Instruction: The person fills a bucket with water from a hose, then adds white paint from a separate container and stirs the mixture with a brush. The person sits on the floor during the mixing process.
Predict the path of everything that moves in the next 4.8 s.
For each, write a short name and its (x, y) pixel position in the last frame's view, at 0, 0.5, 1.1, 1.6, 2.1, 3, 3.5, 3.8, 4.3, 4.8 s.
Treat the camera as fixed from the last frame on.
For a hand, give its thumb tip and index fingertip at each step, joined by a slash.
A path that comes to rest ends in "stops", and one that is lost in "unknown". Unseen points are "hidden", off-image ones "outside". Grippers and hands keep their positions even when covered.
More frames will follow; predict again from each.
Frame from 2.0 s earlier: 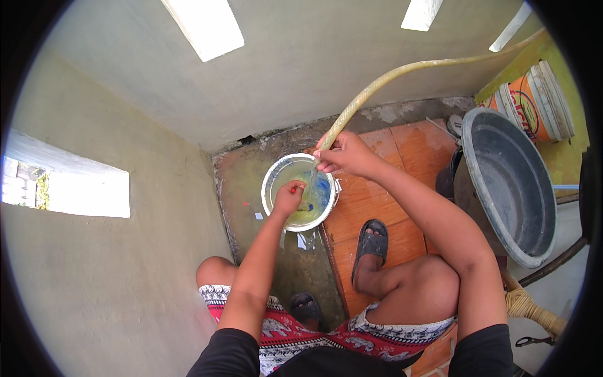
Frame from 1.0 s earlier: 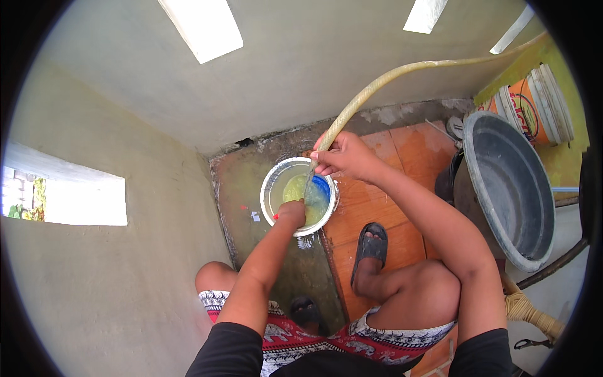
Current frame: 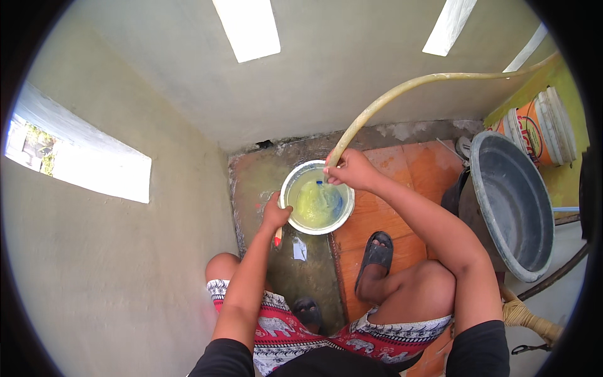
blue bucket with paint-coated interior: (318, 197) (333, 201) (329, 198) (306, 203) (338, 198) (308, 186) (320, 192) (319, 186) stops
yellowish water hose: (429, 78) (431, 75) (432, 95) (448, 80) (439, 85) (441, 72) (448, 83) (453, 70) (450, 76) (450, 80)
paintbrush with red-tipped wooden handle: (279, 234) hidden hidden (275, 229) (310, 240) (291, 230) (290, 239) stops
left hand: (291, 207)/(284, 193) (310, 199)/(307, 177) (304, 198)/(293, 177) (280, 214)/(285, 213) (321, 220)/(336, 225) (285, 198)/(279, 188) (290, 204)/(286, 189) (290, 203)/(285, 185) (290, 205)/(286, 188) (289, 205)/(286, 194)
right hand: (326, 167)/(328, 163) (343, 177)/(344, 174) (330, 175)/(332, 173) (321, 150)/(322, 144) (320, 148)/(322, 140) (320, 162)/(322, 156) (325, 156)/(327, 150) (319, 158)/(321, 152) (326, 158)/(328, 153) (325, 154)/(328, 149)

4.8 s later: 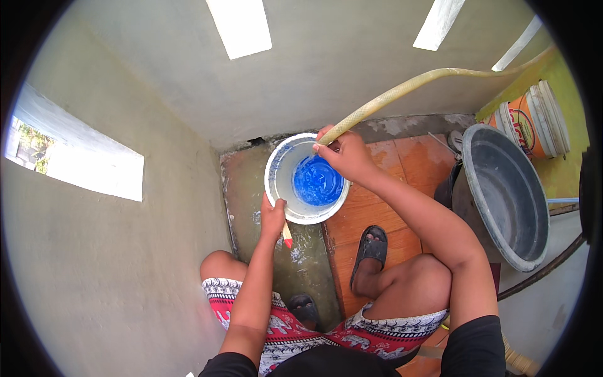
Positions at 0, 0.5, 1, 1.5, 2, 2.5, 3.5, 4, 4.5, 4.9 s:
blue bucket with paint-coated interior: (309, 179) (317, 185) (315, 190) (317, 193) (316, 194) (316, 195) (329, 198) (332, 195) (305, 173) (286, 173)
yellowish water hose: (440, 73) (443, 73) (436, 70) (436, 66) (435, 66) (438, 65) (443, 75) (453, 79) (435, 80) (442, 76)
paintbrush with red-tipped wooden handle: (285, 232) (287, 229) (294, 238) (294, 241) (293, 242) (295, 243) (290, 233) (301, 238) (294, 219) (289, 229)
left hand: (282, 201)/(279, 190) (290, 208)/(290, 202) (291, 207)/(286, 196) (290, 208)/(284, 193) (289, 208)/(284, 193) (290, 211)/(283, 195) (295, 219)/(305, 220) (315, 220)/(333, 224) (298, 198)/(317, 197) (291, 202)/(310, 196)
right hand: (317, 148)/(320, 143) (313, 144)/(317, 138) (321, 155)/(323, 151) (322, 156)/(324, 152) (323, 156)/(325, 151) (324, 155)/(326, 149) (323, 146)/(324, 142) (327, 131)/(329, 123) (331, 139)/(332, 133) (339, 109)/(340, 105)

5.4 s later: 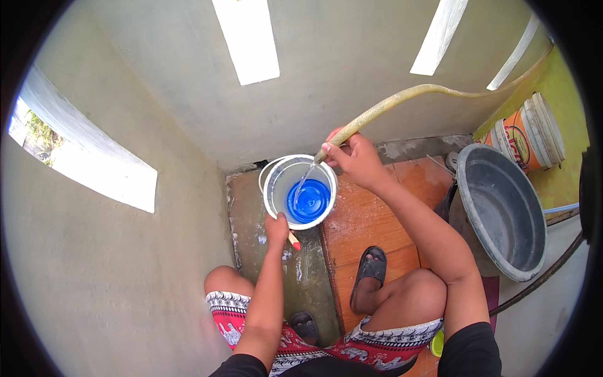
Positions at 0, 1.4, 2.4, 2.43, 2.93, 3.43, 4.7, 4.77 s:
blue bucket with paint-coated interior: (301, 193) (261, 166) (366, 144) (367, 147) (496, 103) (494, 92) hidden hidden
yellowish water hose: (425, 89) (449, 132) (490, 116) stops
paintbrush with red-tipped wooden handle: (292, 238) (245, 229) hidden hidden hidden hidden hidden hidden
left hand: (282, 215)/(281, 208) (225, 203)/(212, 188) (314, 138)/(307, 117) (314, 139)/(307, 120) (462, 61)/(422, 50) (454, 52)/(430, 42) unknown
right hand: (326, 145)/(329, 141) (386, 200)/(392, 196) (411, 232)/(403, 231) (417, 235)/(408, 234) (535, 83)/(531, 85) unknown

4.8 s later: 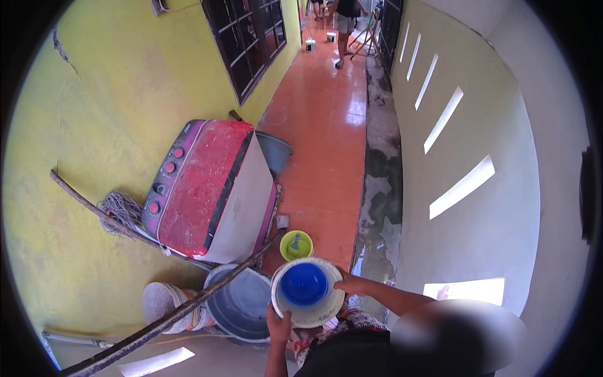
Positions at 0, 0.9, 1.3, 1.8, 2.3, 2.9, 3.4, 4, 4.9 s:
blue bucket with paint-coated interior: (307, 291) (456, 169) (418, 149) (389, 99) (355, 60) (360, 38) (349, 28) (347, 19) (341, 10)
paintbrush with red-tipped wooden handle: hidden (355, 232) (342, 174) (346, 111) (347, 73) (353, 46) (347, 34) (342, 23) (336, 11)
left hand: (290, 314)/(280, 303) (358, 223)/(361, 221) (347, 165)/(348, 166) (374, 92)/(363, 94) (345, 63)/(342, 64) (351, 38)/(349, 40) (344, 28)/(342, 30) (341, 19)/(339, 22) (336, 10)/(334, 11)
right hand: (333, 289)/(331, 270) (473, 196)/(483, 193) (438, 161)/(441, 161) (403, 110)/(405, 112) (383, 66)/(383, 71) (396, 104)/(396, 109) (394, 60)/(394, 63) (378, 59)/(378, 60) (355, 19)/(354, 21)

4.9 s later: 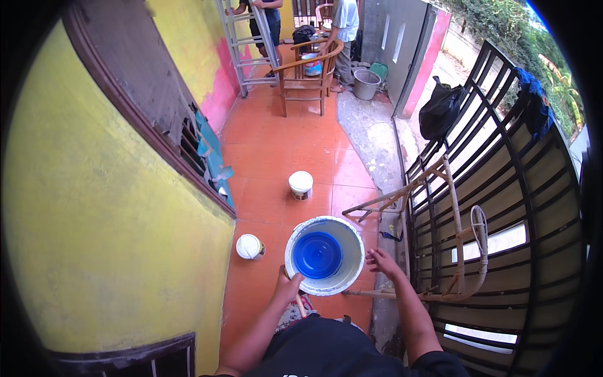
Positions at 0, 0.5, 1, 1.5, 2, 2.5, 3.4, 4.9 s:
blue bucket with paint-coated interior: (323, 255) (351, 170) (362, 107) (391, 107) (374, 115) (370, 148) (376, 166) (377, 154)
paintbrush with red-tipped wooden handle: (300, 303) (322, 182) (341, 104) (371, 81) (355, 88) (357, 125) (368, 144) (354, 164)
white paint tub with dark label: (301, 187) (301, 187) (301, 187) (301, 187) (301, 187) (301, 187) (329, 189) (359, 173)
round white paint tub lid: (301, 181) (301, 181) (301, 181) (301, 181) (301, 181) (299, 184) (329, 189) (361, 171)
left hand: (301, 274)/(293, 264) (330, 168)/(324, 165) (346, 100)/(345, 98) (384, 86)/(388, 91) (369, 94)/(370, 101) (368, 131)/(370, 135) (374, 154)/(372, 152) (351, 166)/(353, 168)
right hand: (373, 254)/(369, 256) (360, 304)/(355, 309) (391, 128)/(390, 130) (280, 189)/(276, 188) (300, 151)/(296, 152) (291, 186)/(285, 199) (317, 191)/(315, 189) (360, 169)/(363, 172)

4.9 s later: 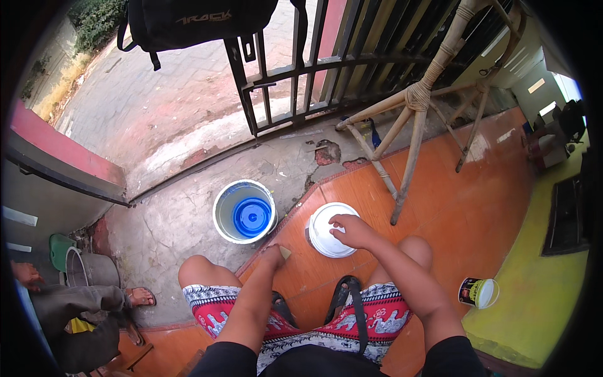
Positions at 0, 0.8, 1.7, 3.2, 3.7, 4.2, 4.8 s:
paintbrush with red-tipped wooden handle: (282, 253) (271, 264) stops
white paint tub with dark label: (333, 232) (334, 232) (332, 230) (328, 240) (334, 241) (338, 224) (299, 242)
round white paint tub lid: (335, 229) (335, 230) (342, 198) (356, 198) stops
left hand: (284, 256)/(281, 249) (304, 230)/(305, 227) (316, 244)/(310, 230) (346, 258)/(335, 251) (354, 233)/(343, 241) (401, 216)/(388, 225) (348, 250)/(334, 243)
right hand: (333, 234)/(331, 224) (335, 213)/(341, 204) (354, 207)/(357, 203) (354, 233)/(355, 231) (366, 219)/(356, 227) (363, 203)/(339, 204) (331, 222)/(315, 228)

